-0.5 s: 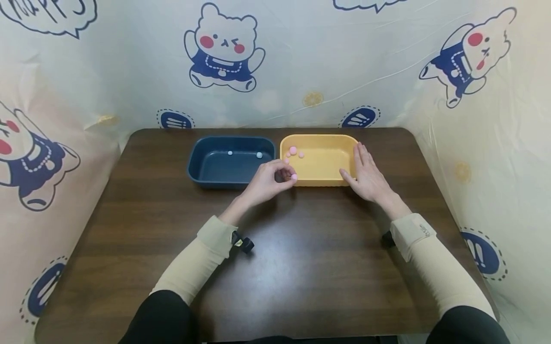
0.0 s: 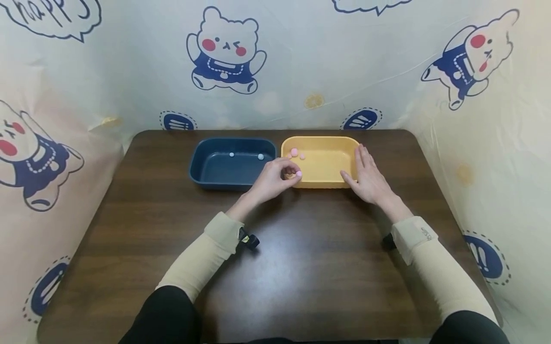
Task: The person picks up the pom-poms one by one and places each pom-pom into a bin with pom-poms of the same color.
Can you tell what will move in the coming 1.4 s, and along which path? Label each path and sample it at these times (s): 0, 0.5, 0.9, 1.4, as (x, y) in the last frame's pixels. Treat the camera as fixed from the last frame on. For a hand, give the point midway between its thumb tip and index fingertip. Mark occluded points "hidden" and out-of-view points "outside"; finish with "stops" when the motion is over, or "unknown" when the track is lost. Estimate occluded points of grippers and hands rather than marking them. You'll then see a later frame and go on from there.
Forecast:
pink pom-pom: (299, 174) (306, 166) (306, 162) hidden
left hand: (293, 175) (299, 167) (300, 163) unknown

